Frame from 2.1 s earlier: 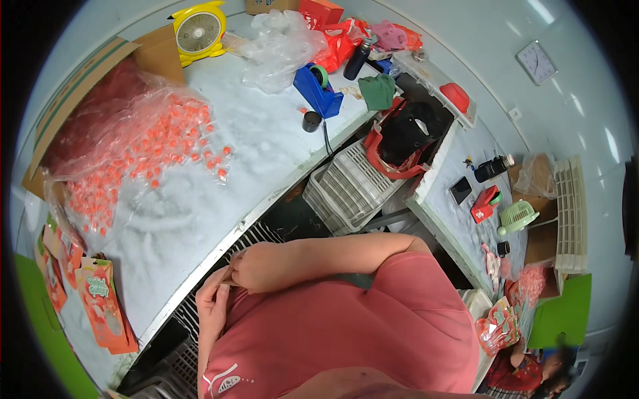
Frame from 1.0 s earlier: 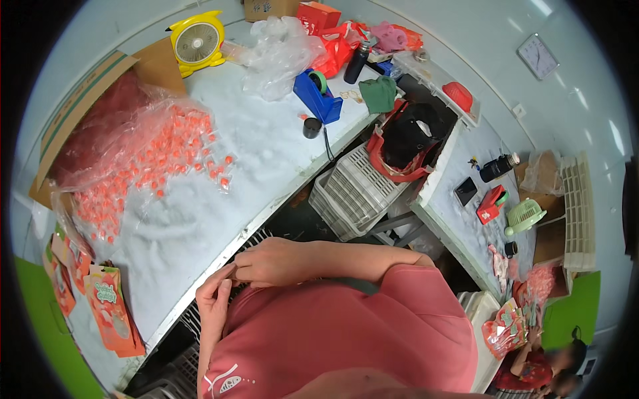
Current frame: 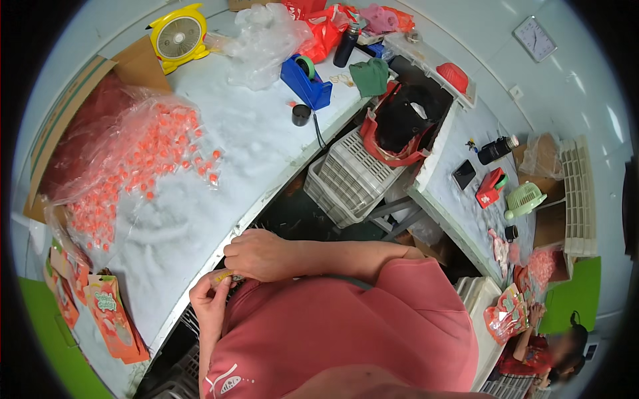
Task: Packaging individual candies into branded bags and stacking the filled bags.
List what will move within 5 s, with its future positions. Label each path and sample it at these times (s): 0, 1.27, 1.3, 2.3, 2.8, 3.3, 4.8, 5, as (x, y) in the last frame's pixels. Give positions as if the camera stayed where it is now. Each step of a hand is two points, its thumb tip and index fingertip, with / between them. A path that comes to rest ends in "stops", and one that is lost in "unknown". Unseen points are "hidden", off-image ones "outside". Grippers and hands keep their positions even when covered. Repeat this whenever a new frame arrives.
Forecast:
orange Peeled Fudge pouch: (226, 276) (225, 267) (224, 267) (229, 261) (220, 266) (209, 253) (162, 316) outside
left hand: (225, 278)/(227, 274) (196, 276)/(200, 272) (194, 275)/(199, 271) (195, 264)/(203, 260) (180, 272)/(190, 267) (181, 273)/(187, 267) (155, 342)/(159, 338) outside
right hand: (235, 276)/(241, 270) (246, 247)/(243, 246) (245, 247)/(241, 246) (245, 248)/(244, 250) (234, 239)/(229, 240) (228, 231)/(226, 233) (209, 290)/(204, 292) (205, 294)/(203, 296)

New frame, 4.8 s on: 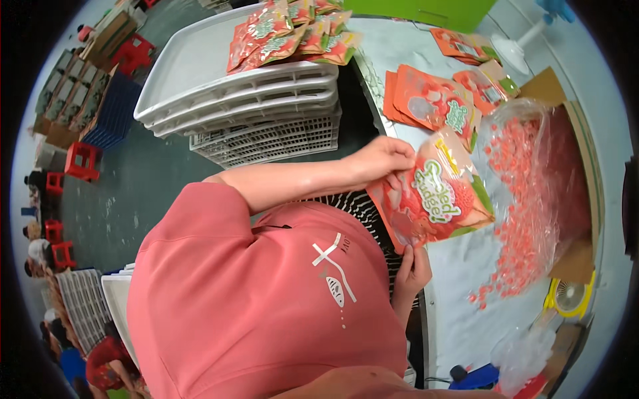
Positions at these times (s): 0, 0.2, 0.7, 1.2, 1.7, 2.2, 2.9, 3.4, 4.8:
orange Peeled Fudge pouch: (431, 195) (358, 65) (238, 5) (273, 5) (288, 9) (280, 9) (259, 10) stops
orange Peeled Fudge pouch: (437, 105) (437, 105) (437, 105) (437, 105) (437, 105) (437, 105) (440, 109) (419, 193) (443, 207)
left hand: (415, 161)/(415, 169) (326, 37)/(334, 45) outside (267, 14)/(265, 7) (261, 17)/(259, 11) outside (451, 150)/(467, 142) (396, 236)/(425, 227) (437, 256)/(436, 255)
right hand: (410, 246)/(411, 239) (407, 234)/(405, 228) (397, 225)/(394, 220) (392, 226)/(388, 224) (379, 37)/(371, 46) (496, 193)/(492, 186) (450, 242)/(444, 238) (440, 238)/(436, 236) (430, 253)/(429, 249)

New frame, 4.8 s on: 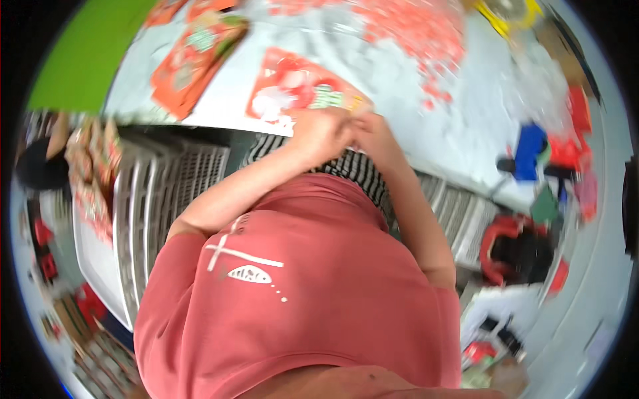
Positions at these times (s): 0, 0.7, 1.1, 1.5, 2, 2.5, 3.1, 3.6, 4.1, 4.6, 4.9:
orange Peeled Fudge pouch: (69, 212) (69, 212) (69, 212) (69, 212) (69, 212) (76, 186) (77, 161) (78, 156) hidden hidden hidden
orange Peeled Fudge pouch: (305, 93) (327, 108) (340, 105) (313, 144) (317, 152) (302, 98) (279, 105) (291, 123) (314, 125) (320, 151) (323, 164)
left hand: (351, 127)/(350, 126) (375, 146)/(367, 141) (372, 165)/(369, 163) (338, 175)/(357, 142) (312, 169)/(303, 149) (84, 199)/(77, 194) (87, 176)/(84, 173) (91, 172)/(84, 167) (61, 152)/(60, 147) (320, 177)/(344, 125) (322, 168)/(334, 136)
right hand: (348, 129)/(343, 128) (381, 128)/(372, 116) (361, 120)/(368, 102) (334, 160)/(334, 128) (318, 170)/(306, 139) (235, 106)/(236, 91) (204, 118)/(203, 109) (213, 127)/(210, 121) (306, 140)/(302, 124) (320, 173)/(310, 146) (326, 166)/(318, 148)

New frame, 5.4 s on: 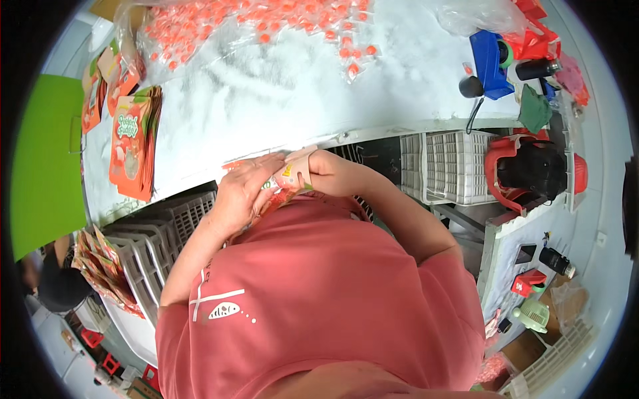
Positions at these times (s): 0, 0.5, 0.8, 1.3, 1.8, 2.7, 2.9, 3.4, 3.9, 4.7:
orange Peeled Fudge pouch: (275, 183) (247, 185) (242, 200) (240, 203) (237, 199) stops
bunch of wrapped orange candies: (353, 56) (321, 53) (277, 78) (276, 79) (273, 82) (240, 106) (242, 106) (240, 107) (234, 106) (191, 125)
left hand: (277, 184)/(280, 160) (224, 178)/(224, 170) (225, 201)/(228, 194) (229, 204)/(231, 199) (226, 207)/(228, 194) (227, 212)/(235, 196) (228, 211)/(236, 196) stops
right hand: (290, 184)/(283, 183) (310, 80)/(308, 53) (317, 91)/(316, 64) (300, 84)/(292, 64) (280, 86)/(280, 64) (267, 104)/(263, 81) (257, 115)/(251, 87) (262, 106)/(261, 77) (234, 132)/(229, 85) (263, 63)/(260, 46)

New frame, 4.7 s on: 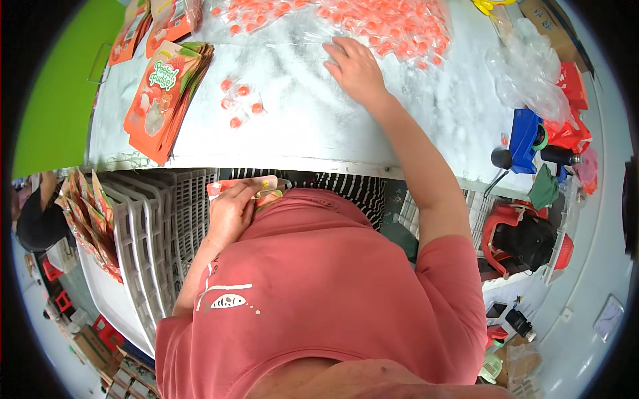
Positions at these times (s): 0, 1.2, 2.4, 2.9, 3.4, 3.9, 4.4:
bunch of wrapped orange candies: (344, 52) (352, 94) (284, 90) (267, 99) stops
bunch of wrapped orange candies: hidden hidden hidden (371, 65) (373, 74) (376, 78) (376, 82)
bunch of wrapped orange candies: hidden hidden hidden (417, 68) (445, 98) stops
right hand: (328, 63)/(331, 46) (409, 74)/(400, 67) (274, 90)/(279, 73) (370, 81)/(369, 61) (420, 101)/(421, 87) (387, 67)/(386, 52) (404, 66)/(393, 57)

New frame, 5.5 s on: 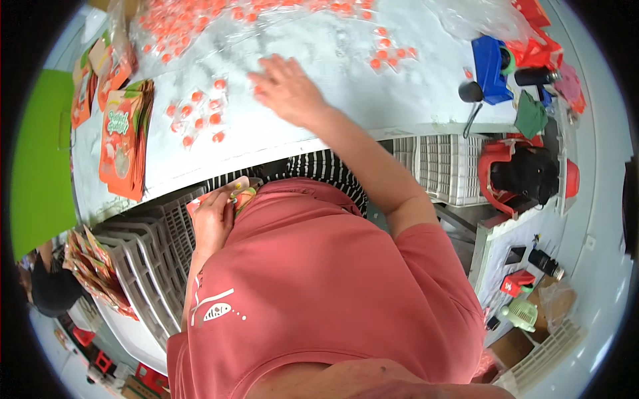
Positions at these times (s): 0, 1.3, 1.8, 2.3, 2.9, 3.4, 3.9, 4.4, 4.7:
orange Peeled Fudge pouch: (231, 197) (234, 192) (232, 199) (215, 207) (189, 169) (194, 156) (198, 141) (202, 130) (197, 120)
bunch of wrapped orange candies: (268, 82) (239, 97) (239, 97) (234, 104) hidden hidden hidden hidden hidden
bunch of wrapped orange candies: (389, 52) (376, 70) (266, 94) (243, 103) (205, 103) (207, 115) (211, 101) (201, 92) (193, 87)
left hand: (227, 202)/(232, 189) (229, 199)/(235, 183) (230, 204)/(233, 196) (210, 211)/(209, 202) (184, 168)/(176, 153) (191, 157)/(186, 147) (196, 144)/(190, 133) (198, 131)/(194, 120) (193, 124)/(186, 111)
right hand: (257, 94)/(253, 73) (384, 72)/(389, 57) (263, 109)/(263, 72) (237, 115)/(226, 104) (227, 105)/(218, 102) (220, 114)/(217, 114) (208, 94)/(214, 90) (194, 69)/(203, 73) (177, 46)/(186, 63)

